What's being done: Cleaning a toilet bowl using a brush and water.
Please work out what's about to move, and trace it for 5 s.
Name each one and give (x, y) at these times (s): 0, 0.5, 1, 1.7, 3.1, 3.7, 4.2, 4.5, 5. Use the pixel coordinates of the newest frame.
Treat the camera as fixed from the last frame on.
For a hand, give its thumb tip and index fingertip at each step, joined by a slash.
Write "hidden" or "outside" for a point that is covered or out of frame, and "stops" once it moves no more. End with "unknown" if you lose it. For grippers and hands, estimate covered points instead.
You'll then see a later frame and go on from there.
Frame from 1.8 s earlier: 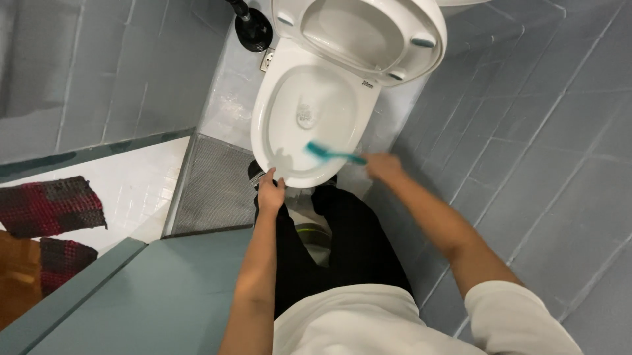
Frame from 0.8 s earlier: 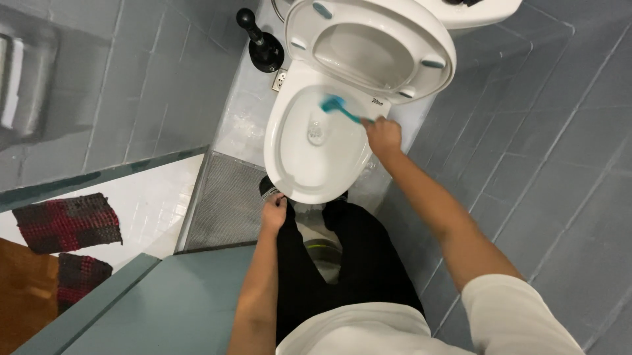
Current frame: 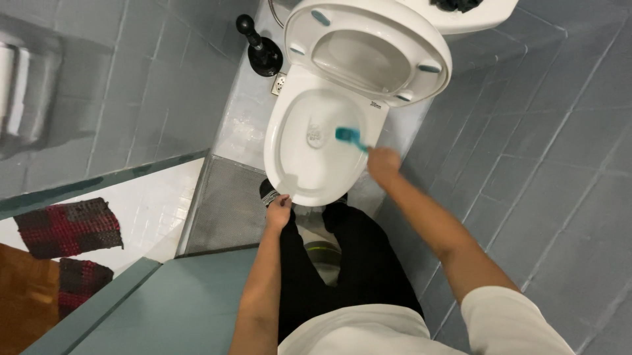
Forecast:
teal toilet brush: (357, 142) (355, 154) (306, 175) (313, 182) (342, 171) (333, 173) (338, 176) (351, 142) (348, 166)
right hand: (374, 156)/(372, 155) (382, 181)/(377, 168) (334, 202)/(332, 190) (338, 207)/(338, 195) (371, 183)/(370, 177) (360, 191)/(359, 183) (373, 195)/(370, 185) (375, 169)/(372, 158) (370, 193)/(370, 183)

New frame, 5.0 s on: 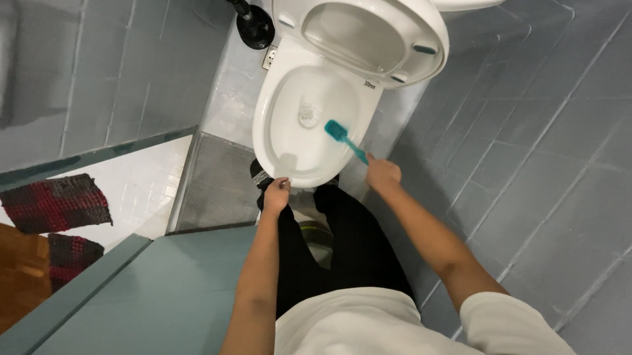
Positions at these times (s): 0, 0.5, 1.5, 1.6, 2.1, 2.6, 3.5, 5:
teal toilet brush: (348, 142) (306, 148) (343, 147) (336, 147) (351, 128) (354, 129) (342, 97) (307, 163)
right hand: (369, 170)/(369, 159) (328, 172)/(329, 161) (362, 175)/(363, 160) (353, 176)/(353, 162) (374, 158)/(373, 141) (380, 155)/(377, 139) (379, 124)/(367, 111) (341, 175)/(335, 166)

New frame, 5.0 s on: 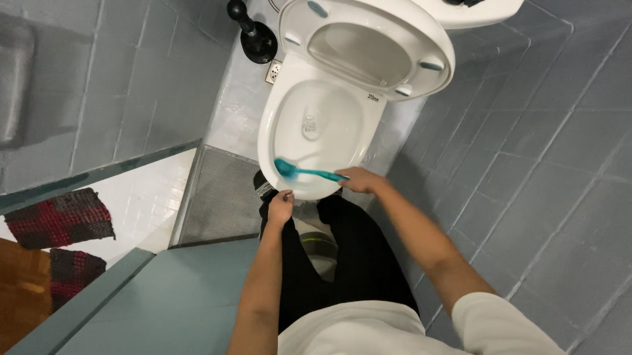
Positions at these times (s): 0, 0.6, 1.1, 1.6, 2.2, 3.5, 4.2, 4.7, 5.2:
teal toilet brush: (308, 172) (333, 116) (310, 168) (326, 98) (343, 144) (348, 144) (304, 168) (309, 166) (314, 163)
left hand: (292, 195)/(291, 192) (287, 195)/(286, 193) (290, 192)/(288, 190) (291, 190)/(290, 188) (290, 191)/(289, 188) (287, 191)/(286, 188) (287, 193)/(286, 189) (287, 190)/(284, 184) (285, 189)/(278, 181)
right hand: (342, 184)/(336, 175) (349, 130)/(348, 134) (342, 191)/(339, 182) (356, 112)/(343, 104) (372, 159)/(370, 154) (366, 174)/(368, 163) (330, 192)/(332, 186) (328, 197)/(332, 192) (328, 195)/(330, 191)

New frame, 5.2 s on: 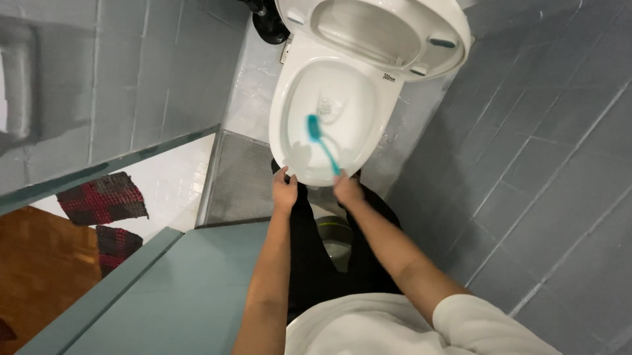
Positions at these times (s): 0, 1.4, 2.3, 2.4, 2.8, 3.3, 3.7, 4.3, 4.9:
teal toilet brush: (323, 146) (339, 86) (331, 154) (333, 154) (336, 142) (337, 146) (354, 128) (344, 145) (324, 93)
left hand: (293, 174)/(287, 166) (294, 174)/(289, 168) (295, 173)/(291, 167) (294, 172)/(290, 166) (294, 173)/(290, 166) (294, 171)/(291, 164) (293, 173)/(289, 167) (294, 172)/(291, 168) (282, 166)/(278, 161)
right hand: (338, 178)/(340, 175) (370, 105)/(361, 102) (353, 179)/(355, 169) (359, 175)/(359, 166) (355, 167)/(354, 157) (353, 168)/(355, 164) (371, 149)/(375, 141) (358, 165)/(360, 162) (349, 112)/(349, 130)

